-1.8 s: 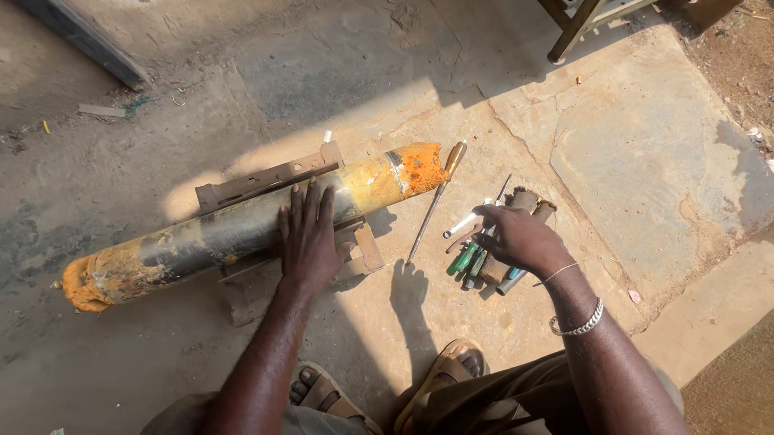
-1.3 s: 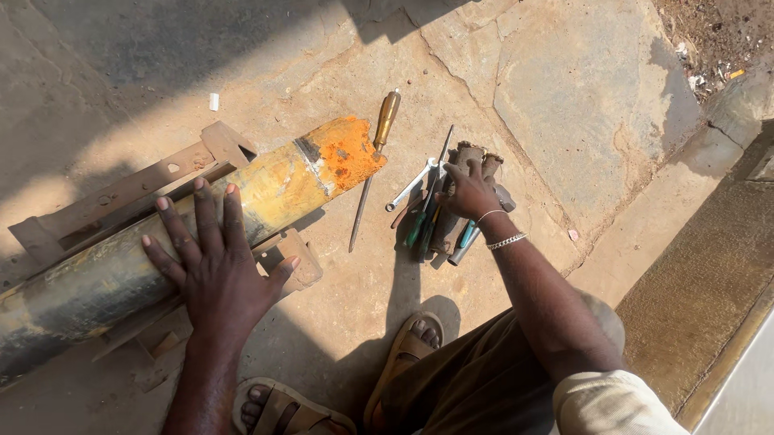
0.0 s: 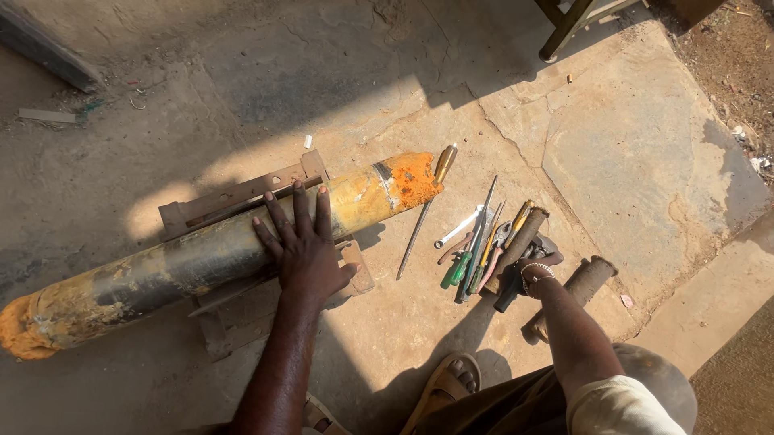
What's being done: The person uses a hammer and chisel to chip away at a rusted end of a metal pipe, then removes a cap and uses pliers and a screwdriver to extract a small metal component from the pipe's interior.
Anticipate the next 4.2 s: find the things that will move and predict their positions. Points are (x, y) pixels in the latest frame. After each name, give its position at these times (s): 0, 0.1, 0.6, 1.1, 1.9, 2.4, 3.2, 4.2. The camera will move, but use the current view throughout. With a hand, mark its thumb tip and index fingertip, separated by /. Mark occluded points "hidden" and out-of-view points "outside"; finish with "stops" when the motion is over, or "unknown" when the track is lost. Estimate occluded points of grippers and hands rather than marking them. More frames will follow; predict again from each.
steel-handled hammer: (522, 274) (525, 269) (601, 264) (536, 318) (515, 333) stops
yellow chisel: (518, 225) (518, 225) (518, 225) (518, 225) (518, 225) (518, 225) (521, 219) (468, 197)
thin short rusty pipe: (515, 248) (515, 248) (515, 248) (515, 248) (539, 270) stops
green-handled screwdriver: (467, 247) (467, 247) (467, 247) (467, 247) (467, 247) (455, 237) (452, 260) (452, 260)
left hand: (355, 270)/(320, 190) (356, 269)/(322, 188) (362, 248)/(327, 165) (366, 270)/(347, 174) (360, 276)/(340, 186) (360, 275)/(343, 184) (366, 284)/(347, 197) (362, 195)/(358, 143)
right hand: (509, 254)/(518, 256) (510, 250)/(516, 254) (568, 226)/(580, 230) (495, 281)/(519, 274) (497, 276)/(518, 269) (471, 275)/(497, 257) (504, 232)/(524, 230) (451, 169)/(447, 167)

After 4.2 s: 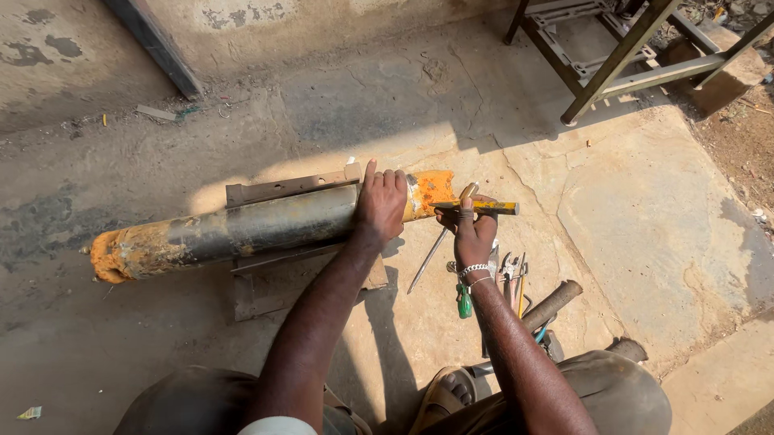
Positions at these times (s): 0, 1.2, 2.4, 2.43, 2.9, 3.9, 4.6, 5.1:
yellow chisel: (478, 208) (461, 157) (464, 188) (448, 186) (471, 189) (435, 187) (488, 197) (448, 177)
left hand: (389, 211)/(393, 165) (398, 214)/(393, 178) (415, 228)/(390, 178) (415, 229)/(392, 177) (392, 224)/(393, 178) (407, 224)/(397, 176) (380, 199)/(394, 151) (400, 230)/(391, 185)
right hand: (468, 192)/(466, 192) (443, 163)/(453, 159) (449, 181)/(460, 174) (447, 182)/(460, 174) (451, 189)/(459, 183) (441, 185)/(449, 177) (472, 200)/(486, 196) (450, 186)/(462, 177)

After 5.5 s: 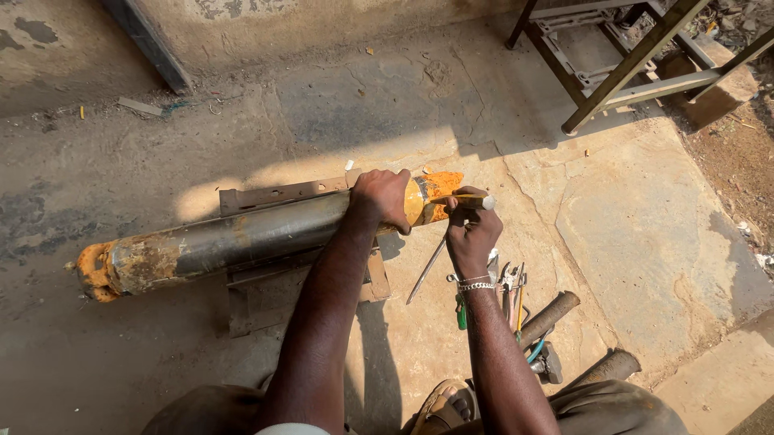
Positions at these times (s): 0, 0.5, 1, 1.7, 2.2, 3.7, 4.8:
yellow chisel: (463, 201) (457, 222) (481, 214) (474, 199) (464, 210) (472, 191) (500, 132)
right hand: (454, 198)/(464, 191) (454, 217)/(464, 210) (459, 210)/(466, 202) (465, 194)/(474, 187) (468, 204)/(480, 195) (466, 180)/(474, 183) (471, 127)/(472, 141)

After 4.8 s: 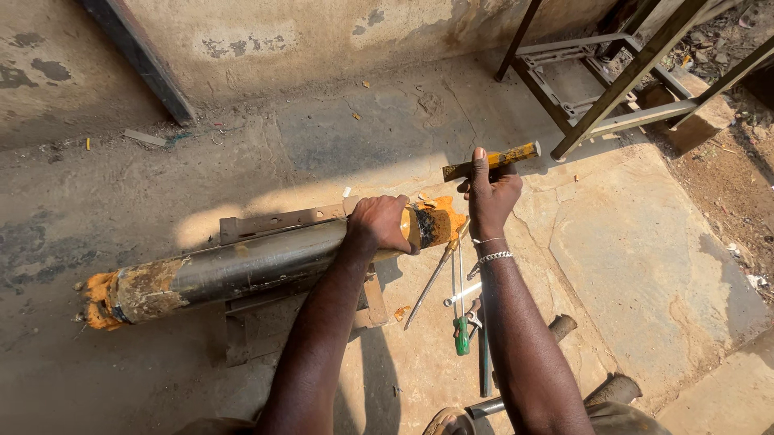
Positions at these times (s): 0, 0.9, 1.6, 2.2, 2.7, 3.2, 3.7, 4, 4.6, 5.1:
long metal cylinder with rusty orange ends: (272, 259) (272, 258) (268, 258) (264, 258) (286, 246) (285, 250) (278, 253) (279, 256) (263, 260) (269, 267)
steel-handled hammer: (498, 405) (498, 405) (498, 405) (498, 405) (498, 405) (528, 343) (517, 336) (530, 355) (725, 335) (456, 158)
yellow chisel: (491, 161) (493, 196) (464, 211) (509, 337) (541, 375) (514, 394) stops
left hand: (412, 257)/(395, 213) (401, 205)/(401, 198) (399, 207)/(399, 200) (394, 204)/(398, 196) (384, 204)/(391, 199) (381, 205)/(387, 199) (393, 204)/(397, 197) (399, 203)/(400, 198) (412, 225)/(418, 216) (430, 236)/(409, 238)
right hand: (463, 156)/(464, 169) (464, 188)/(462, 198) (453, 199)/(453, 213) (512, 355)/(513, 346) (529, 364)/(528, 365) (483, 429)/(476, 409) outside/(504, 415) (585, 422)/(574, 406) (674, 352)/(671, 288) (441, 167)/(459, 137)

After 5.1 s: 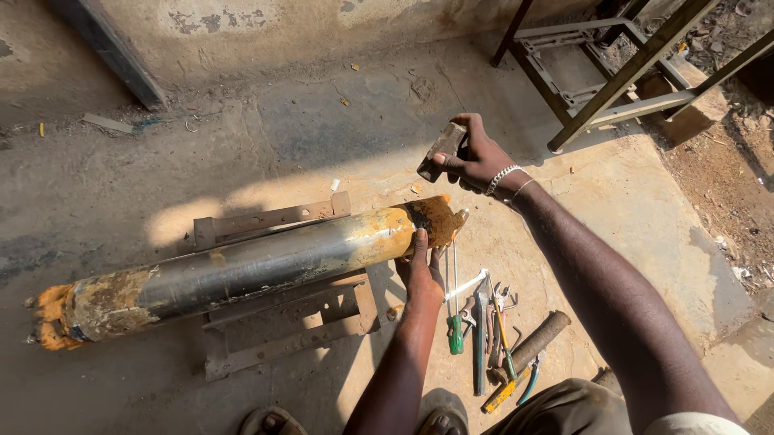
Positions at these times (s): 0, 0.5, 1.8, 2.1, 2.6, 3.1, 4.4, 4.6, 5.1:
steel-handled hammer: (457, 155) (460, 170) (496, 248) (488, 266) (442, 330) (411, 298) (417, 287) (416, 296) (409, 305)
left hand: (424, 233)/(401, 234) (432, 234)/(409, 219) (414, 244)/(401, 213) (423, 242)/(411, 218) (454, 264)/(442, 273) (434, 256)/(406, 212) (426, 256)/(393, 212) stops
right hand: (437, 160)/(456, 128) (415, 188)/(403, 154) (446, 235)/(459, 191) (454, 252)/(479, 217) (467, 282)/(457, 283) (425, 265)/(418, 269) (423, 255)/(420, 267) (419, 251)/(412, 271) (410, 260)/(403, 280)

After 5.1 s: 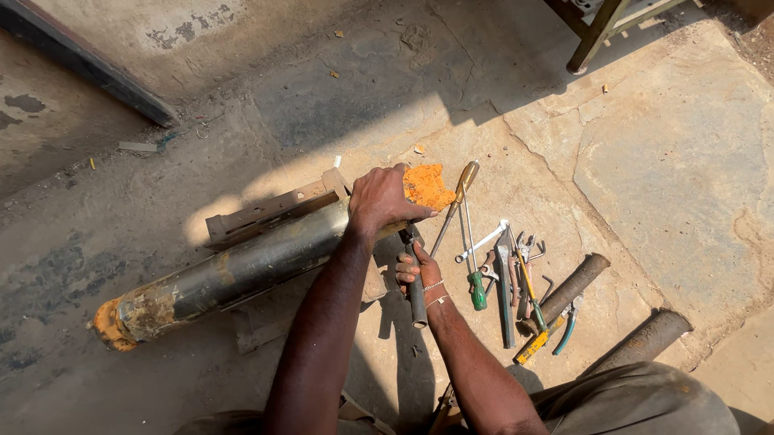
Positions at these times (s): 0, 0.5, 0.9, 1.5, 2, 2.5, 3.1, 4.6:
steel-handled hammer: (414, 269) (418, 267) (414, 263) (527, 171) (527, 185) (510, 172) (520, 197) hidden
left hand: (433, 218)/(399, 178) (436, 217)/(401, 176) (437, 219)/(403, 176) (424, 190)/(414, 200) (419, 181)/(401, 186) (418, 185)/(397, 183) (421, 192)/(396, 185) (310, 200)/(284, 199)
right hand: (414, 224)/(407, 246) (416, 215)/(410, 237) (415, 219)/(413, 237) (499, 168)/(548, 111) (496, 182)/(488, 134) (491, 182)/(496, 126) (494, 193)/(495, 139) (473, 158)/(463, 162)

